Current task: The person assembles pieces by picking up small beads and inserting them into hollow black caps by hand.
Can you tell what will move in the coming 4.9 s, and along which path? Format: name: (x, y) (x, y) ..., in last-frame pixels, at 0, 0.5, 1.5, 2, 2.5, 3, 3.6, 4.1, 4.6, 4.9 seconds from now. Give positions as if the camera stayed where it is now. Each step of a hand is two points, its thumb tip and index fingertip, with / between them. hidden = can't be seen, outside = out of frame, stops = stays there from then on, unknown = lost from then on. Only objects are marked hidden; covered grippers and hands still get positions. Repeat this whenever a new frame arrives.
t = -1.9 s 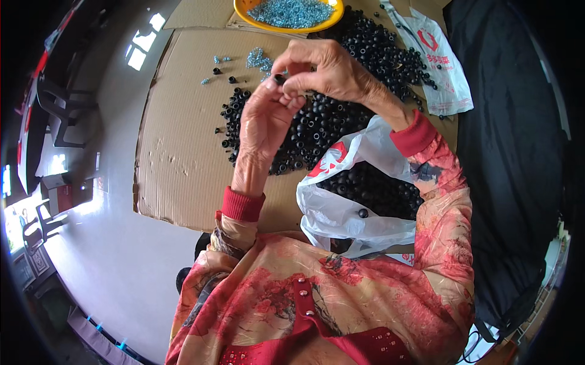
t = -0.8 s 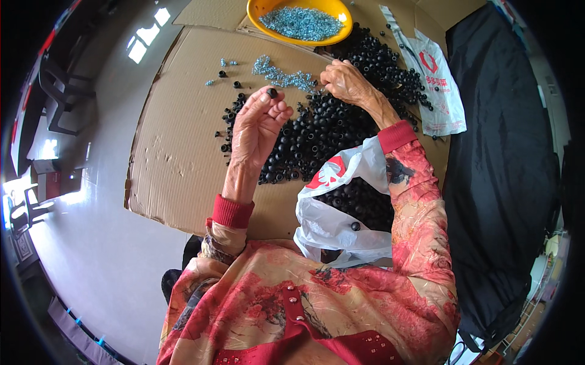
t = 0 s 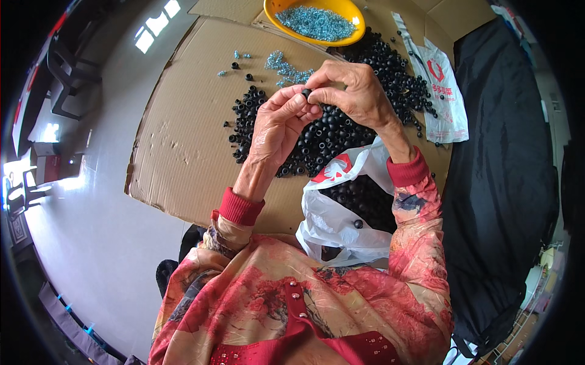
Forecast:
hollow black cap: (306, 94) (280, 82) (278, 85) (293, 83) (294, 83) (299, 83) (303, 84) (304, 87) stops
left hand: (296, 94)/(305, 88) (268, 85)/(277, 76) (268, 86)/(278, 79) (281, 87)/(293, 76) (284, 87)/(294, 77) (289, 86)/(300, 75) (292, 88)/(301, 79) (292, 90)/(301, 81) stops
right hand: (313, 95)/(313, 86) (318, 91)/(317, 89) (309, 96)/(308, 94) (308, 84)/(304, 75) (314, 83)/(310, 71) (310, 84)/(305, 74) (316, 81)/(313, 73) (315, 82)/(312, 74) (313, 94)/(314, 77) (313, 98)/(313, 80)

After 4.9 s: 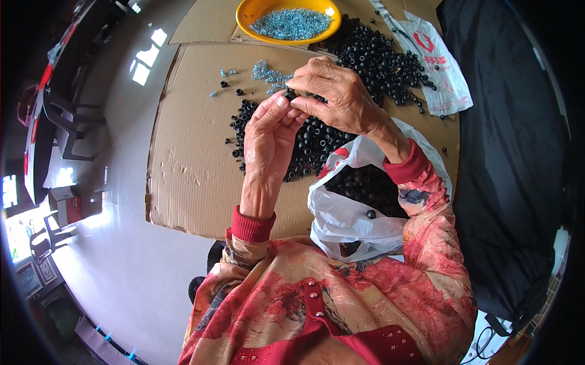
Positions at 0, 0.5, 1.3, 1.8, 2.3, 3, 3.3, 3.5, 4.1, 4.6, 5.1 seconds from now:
hollow black cap: (290, 95) (298, 100) (299, 100) (302, 105) (353, 149) hidden hidden hidden hidden hidden hidden
hollow black cap: hidden hidden hidden hidden hidden hidden hidden hidden hidden (310, 92) (288, 105)
left hand: (277, 100)/(285, 92) (285, 102)/(292, 97) (284, 102)/(292, 98) (289, 106)/(296, 102) (266, 99)/(274, 93) (260, 99)/(268, 96) (263, 101)/(272, 98) (252, 99)/(262, 97) (256, 99)/(264, 97) (281, 102)/(288, 101) (277, 105)/(288, 96)
right hand: (298, 102)/(292, 84) (303, 93)/(299, 86) (304, 107)/(302, 87) (305, 113)/(307, 98) (360, 159)/(360, 143) (314, 81)/(315, 83) (316, 86)/(311, 88) (318, 79)/(316, 78) (322, 85)/(317, 82) (316, 93)/(312, 88) (293, 111)/(284, 100)

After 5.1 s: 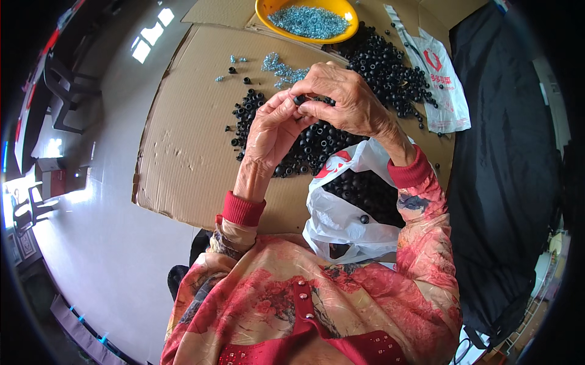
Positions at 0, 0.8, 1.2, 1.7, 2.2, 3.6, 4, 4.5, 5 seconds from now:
hollow black cap: (300, 100) (261, 89) (267, 88) (273, 89) (285, 92) (297, 73) (297, 70) (300, 71) (305, 75)
small silvery blue bead: hidden hidden hidden (297, 77) (282, 90) hidden hidden hidden hidden
left hand: (288, 99)/(300, 91) (252, 91)/(263, 91) (257, 92)/(270, 88) (265, 92)/(277, 88) (279, 95)/(290, 90) (284, 77)/(302, 72) (286, 74)/(300, 68) (286, 76)/(303, 70) (293, 80)/(306, 72)
right hand: (304, 108)/(298, 95) (320, 60)/(317, 57) (307, 88)/(312, 86) (304, 77)/(308, 77) (287, 90)/(294, 84) (322, 61)/(314, 55) (328, 62)/(324, 54) (323, 67)/(320, 55) (316, 68)/(311, 62)

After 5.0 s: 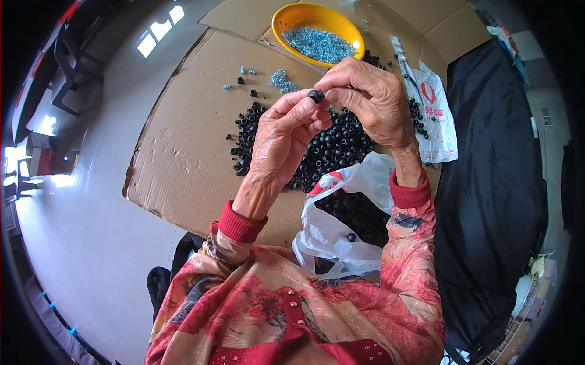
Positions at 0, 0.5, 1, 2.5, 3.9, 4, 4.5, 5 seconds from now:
hollow black cap: (315, 96) (323, 103) (321, 101) (318, 102) (353, 121) (362, 179) hidden hidden
white plastic bag of black caps: (344, 218) (344, 218) (344, 218) (344, 218) (344, 218) (344, 218) (356, 223) (351, 217)
left hand: (304, 99)/(316, 94) (310, 104)/(321, 101) (305, 102)/(320, 102) (298, 102)/(314, 105) (301, 105)/(314, 102) (286, 99)/(300, 98) (279, 101)/(290, 100) (292, 107)/(301, 108)
right hand: (328, 92)/(325, 85) (332, 95)/(330, 91) (332, 96)/(330, 90) (325, 110)/(330, 95) (357, 133)/(360, 124) (366, 185)/(369, 173) (368, 177)/(362, 171) (340, 120)/(338, 118)

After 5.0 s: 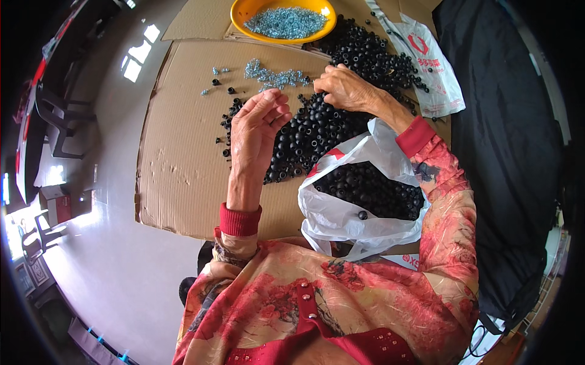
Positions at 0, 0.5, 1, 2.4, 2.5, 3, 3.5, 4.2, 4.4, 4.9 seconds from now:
hollow black cap: hidden (314, 88) (298, 97) (256, 89) (257, 89) (265, 89) (277, 90) (260, 88) stops
small silvery blue bead: hidden hidden hidden hidden hidden (311, 81) (286, 85) hidden hidden hidden
left hand: (266, 94)/(277, 92) (289, 94)/(299, 92) (285, 101)/(298, 95) (244, 95)/(258, 91) (244, 94)/(258, 91) (256, 93)/(265, 90) (267, 95)/(279, 86) (250, 95)/(263, 85) stops
right hand: (328, 92)/(326, 91) (319, 94)/(314, 80) (307, 101)/(299, 83) (319, 58)/(314, 49) (322, 68)/(320, 66) (318, 78)/(317, 75) (296, 88)/(295, 80) (287, 71)/(286, 66) (303, 80)/(301, 78) (304, 94)/(302, 93)

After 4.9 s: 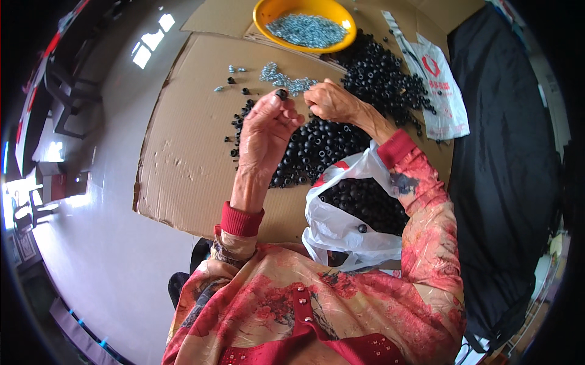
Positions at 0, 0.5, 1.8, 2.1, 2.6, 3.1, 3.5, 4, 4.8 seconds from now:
hollow black cap: (282, 94) (291, 94) (301, 101) (305, 101) (303, 101) (307, 101) (310, 105) (313, 111) hidden
small black insert: hidden (301, 86) (304, 99) (307, 95) (306, 95) (308, 95) hidden hidden hidden
left hand: (270, 98)/(283, 94) (277, 98)/(291, 94) (286, 103)/(300, 100) (290, 105)/(304, 102) (286, 105)/(304, 102) (287, 105)/(308, 103) (296, 107)/(312, 100) (296, 111)/(310, 107) (276, 96)/(288, 95)
right hand: (315, 103)/(314, 103) (309, 91)/(307, 81) (311, 97)/(307, 91) (314, 94)/(306, 85) (312, 92)/(309, 88) (321, 108)/(319, 90) (320, 109)/(321, 97) (321, 114)/(317, 106) (363, 98)/(360, 94)

